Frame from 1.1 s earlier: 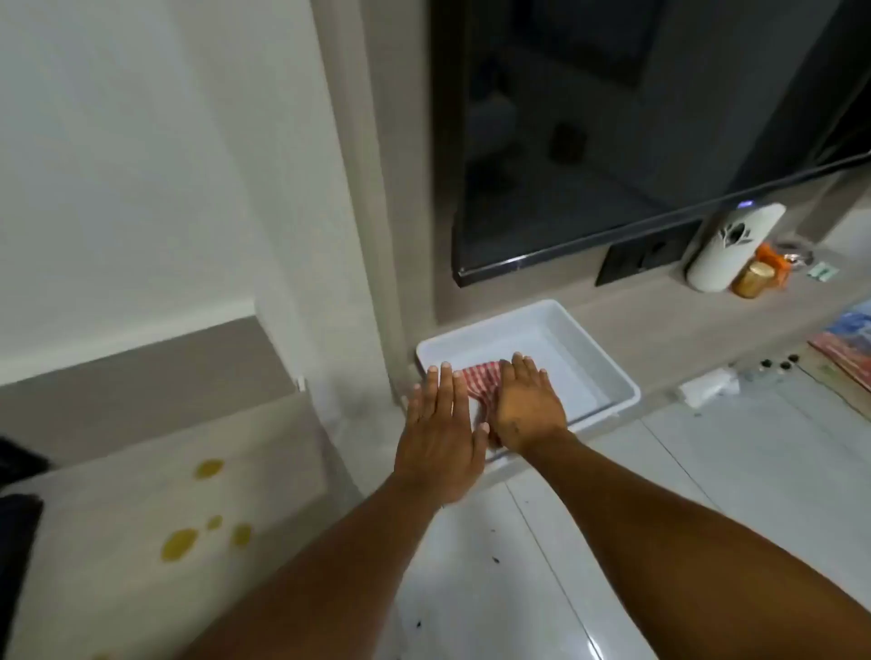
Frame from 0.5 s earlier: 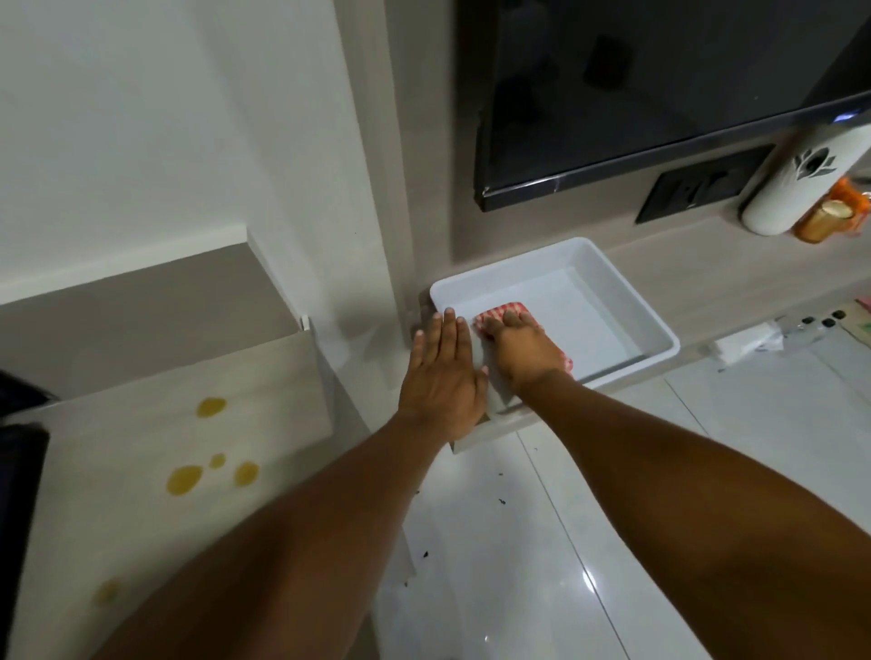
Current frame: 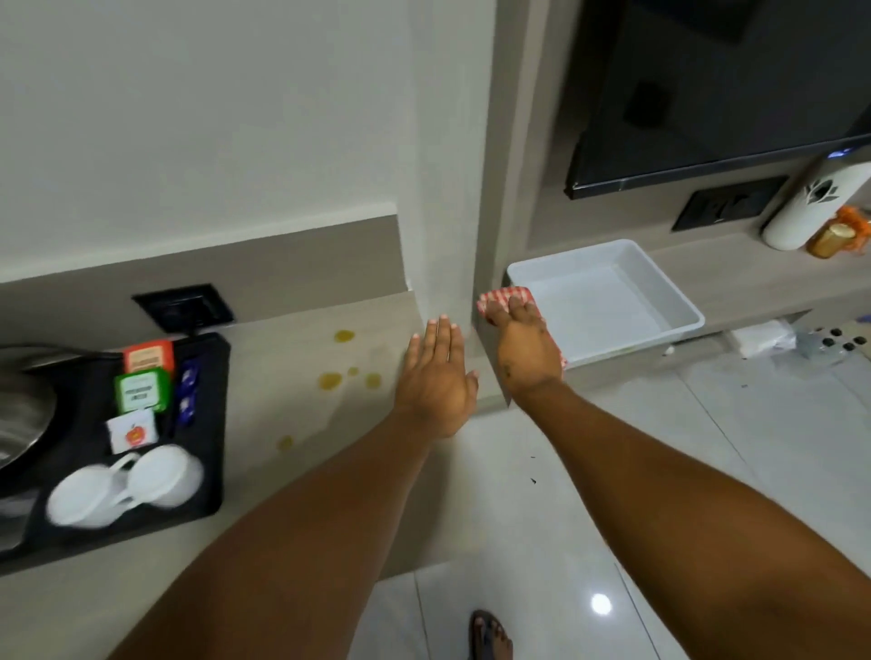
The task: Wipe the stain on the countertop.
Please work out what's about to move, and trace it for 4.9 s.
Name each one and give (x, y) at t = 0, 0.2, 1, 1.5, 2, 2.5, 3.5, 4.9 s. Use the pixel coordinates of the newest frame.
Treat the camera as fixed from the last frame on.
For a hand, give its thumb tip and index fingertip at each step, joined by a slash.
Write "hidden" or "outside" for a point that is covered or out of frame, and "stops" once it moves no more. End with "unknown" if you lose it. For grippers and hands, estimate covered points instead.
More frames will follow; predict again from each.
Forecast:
red and white checkered rag: (508, 306) (436, 395) (409, 397) (404, 366) (386, 324) (352, 342) (303, 359) (326, 453)
left hand: (472, 371)/(452, 324) (400, 463)/(374, 406) (315, 565)/(297, 493) (317, 559)/(296, 489) (317, 561)/(297, 490) (317, 559)/(295, 489) (311, 544)/(251, 488) (267, 525)/(254, 489)
right hand: (503, 332)/(492, 297) (424, 439)/(422, 384) (402, 417)/(416, 390) (397, 388)/(402, 367) (375, 333)/(384, 326) (343, 357)/(345, 341) (289, 377)/(294, 358) (322, 494)/(313, 454)

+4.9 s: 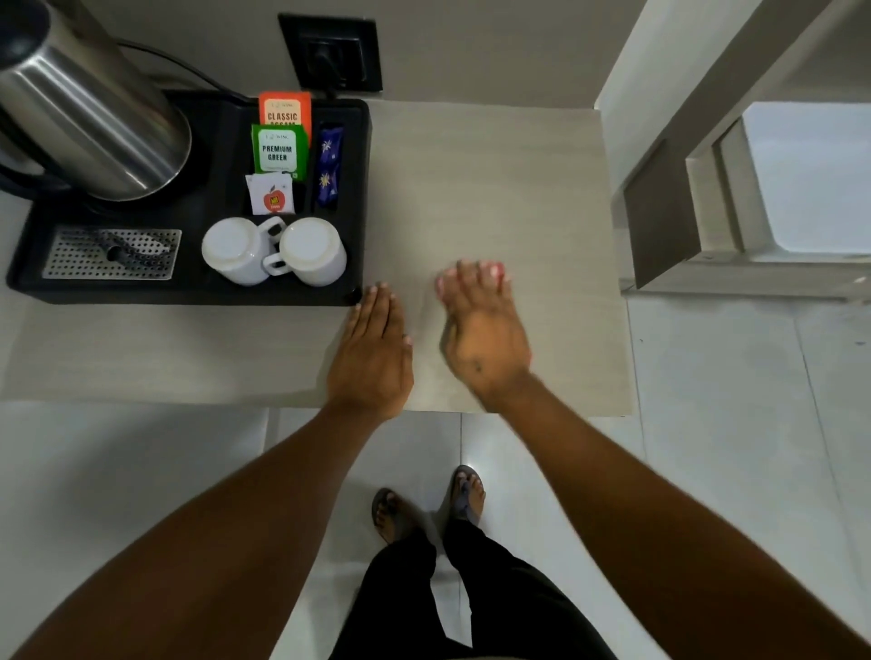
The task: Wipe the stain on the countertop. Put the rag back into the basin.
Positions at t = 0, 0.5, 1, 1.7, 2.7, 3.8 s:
red and white checkered rag: (472, 280) (562, 272) (571, 256) (581, 145) (490, 247) (784, 173)
left hand: (404, 334)/(390, 296) (418, 339)/(392, 293) (420, 341)/(395, 293) (421, 339)/(397, 291) (422, 339)/(398, 290) (713, 215)/(700, 156)
right hand: (464, 320)/(457, 277) (536, 295)/(541, 260) (551, 284)/(550, 252) (560, 164)/(562, 153) (476, 275)/(478, 237) (728, 238)/(754, 162)

